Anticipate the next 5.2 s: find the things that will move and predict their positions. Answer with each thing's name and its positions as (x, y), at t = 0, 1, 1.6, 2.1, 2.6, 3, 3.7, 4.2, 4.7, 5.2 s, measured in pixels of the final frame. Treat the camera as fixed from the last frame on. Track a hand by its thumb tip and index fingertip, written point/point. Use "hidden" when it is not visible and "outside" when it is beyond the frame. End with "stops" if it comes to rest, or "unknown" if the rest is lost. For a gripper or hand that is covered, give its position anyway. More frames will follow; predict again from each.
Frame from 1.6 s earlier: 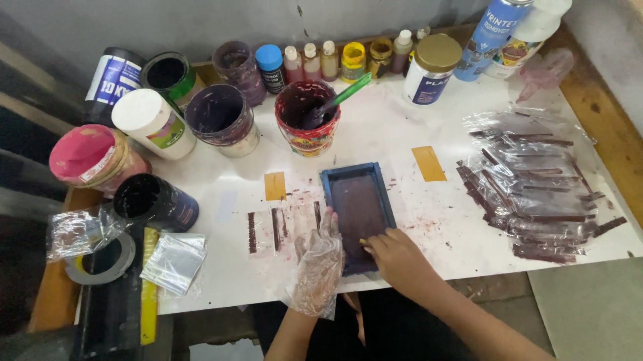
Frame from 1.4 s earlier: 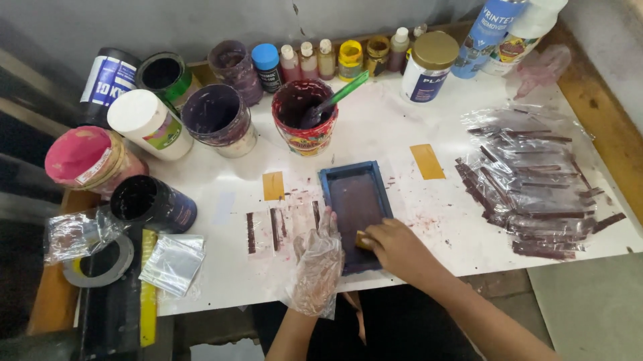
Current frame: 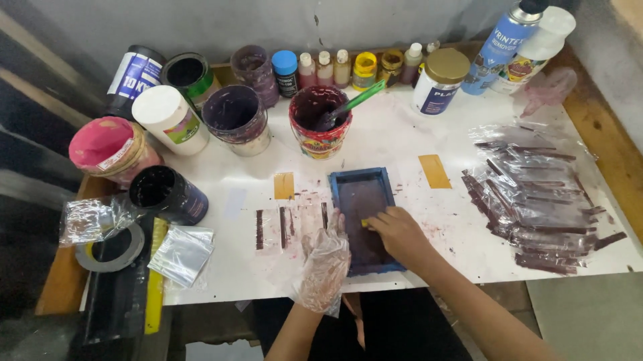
blue screen printing frame: (365, 221) (367, 218) (369, 219) (368, 214) (368, 214) (366, 213) (370, 219) (341, 213) (245, 247) (237, 247)
small yellow squeegee: (367, 224) (373, 243) (377, 257) (377, 257) (369, 257) (369, 258) (374, 269) (347, 272) (263, 293) (255, 288)
left hand: (305, 238)/(331, 214) (312, 240)/(338, 217) (352, 262)/(348, 242) (353, 264)/(352, 254) (337, 266)/(339, 246) (332, 261)/(337, 249) (322, 263)/(325, 264) (316, 261)/(305, 259) (234, 301)/(229, 296) (227, 286)/(221, 297)
right hand: (376, 224)/(370, 223) (378, 258)/(375, 250) (409, 245)/(409, 228) (412, 251)/(409, 229) (387, 267)/(398, 239) (362, 261)/(367, 240) (347, 241)/(355, 234) (365, 248)/(367, 244) (369, 247)/(365, 225) (370, 252)/(364, 227)

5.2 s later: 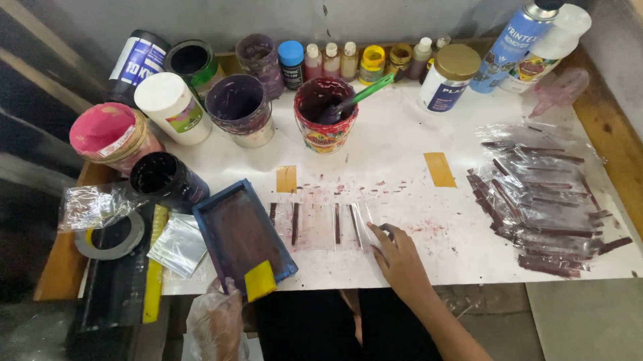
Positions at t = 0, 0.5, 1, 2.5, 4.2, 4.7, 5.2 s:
blue screen printing frame: (242, 239) (245, 239) (247, 239) (246, 241) (273, 233) (279, 227) (271, 213)
small yellow squeegee: (259, 281) (261, 283) (261, 283) (261, 290) (284, 274) (286, 268) (277, 257)
clear plastic strip with maroon stripes: (328, 225) (337, 223) (343, 222) (360, 224) (556, 145) hidden hidden
left hand: (231, 277)/(224, 288) (233, 283)/(224, 290) (231, 282)/(222, 289) (228, 287)/(218, 288) (253, 266)/(240, 266) (260, 279)/(257, 258) (248, 271)/(254, 243)
right hand: (376, 249)/(371, 224) (415, 241)/(412, 221) (415, 245)/(393, 226) (426, 230)/(427, 220) (576, 117)/(564, 113) (497, 168)/(541, 146) (448, 227)/(469, 210)

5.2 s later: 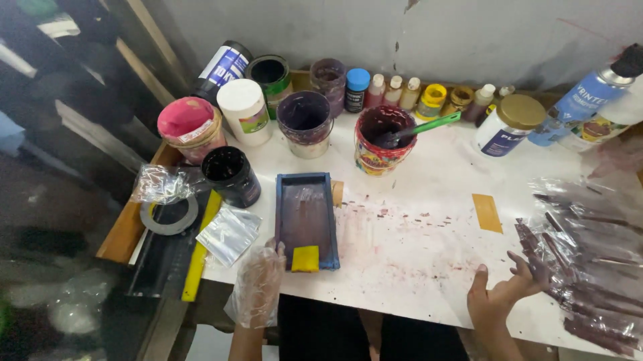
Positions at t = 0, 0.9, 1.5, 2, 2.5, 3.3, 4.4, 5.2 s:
blue screen printing frame: (306, 221) (320, 221) stops
plain clear plastic strip: hidden hidden (221, 233) (214, 234) (211, 191) (400, 251) (469, 284) (428, 231)
left hand: (271, 273)/(284, 247) (229, 249)/(206, 238) (218, 241)/(174, 244) (207, 262)/(180, 243) (198, 270)/(175, 239) (300, 247)/(292, 233) (557, 242)/(552, 207) (393, 194)/(380, 182)
right hand: (485, 268)/(511, 255) (434, 264)/(450, 250) (234, 247)/(238, 228) (226, 236)/(224, 235) (237, 196)/(240, 196) (432, 257)/(433, 258) (439, 285)/(408, 267) (484, 229)/(484, 226)

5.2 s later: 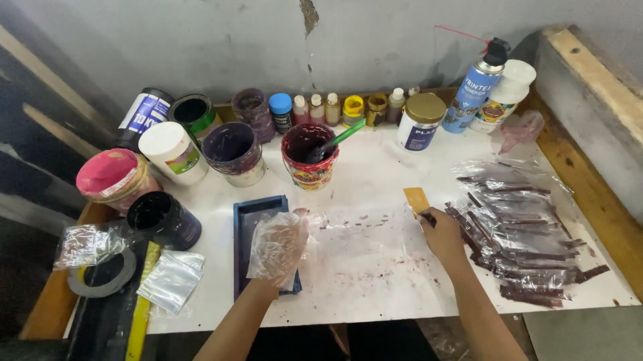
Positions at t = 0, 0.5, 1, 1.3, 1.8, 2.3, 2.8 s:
plain clear plastic strip: (362, 234) (361, 232) (358, 233) (346, 233) stops
left hand: (310, 207)/(301, 197) (299, 224)/(276, 204) (229, 290)/(243, 257) (234, 288)/(241, 256) (232, 261)/(227, 273) (226, 261)/(222, 268) (227, 262)/(220, 272)
right hand: (419, 220)/(419, 216) (421, 219)/(430, 201) (317, 260)/(316, 236) (303, 260)/(303, 238) (296, 257)/(297, 233) (334, 246)/(334, 217) (393, 251)/(402, 225)

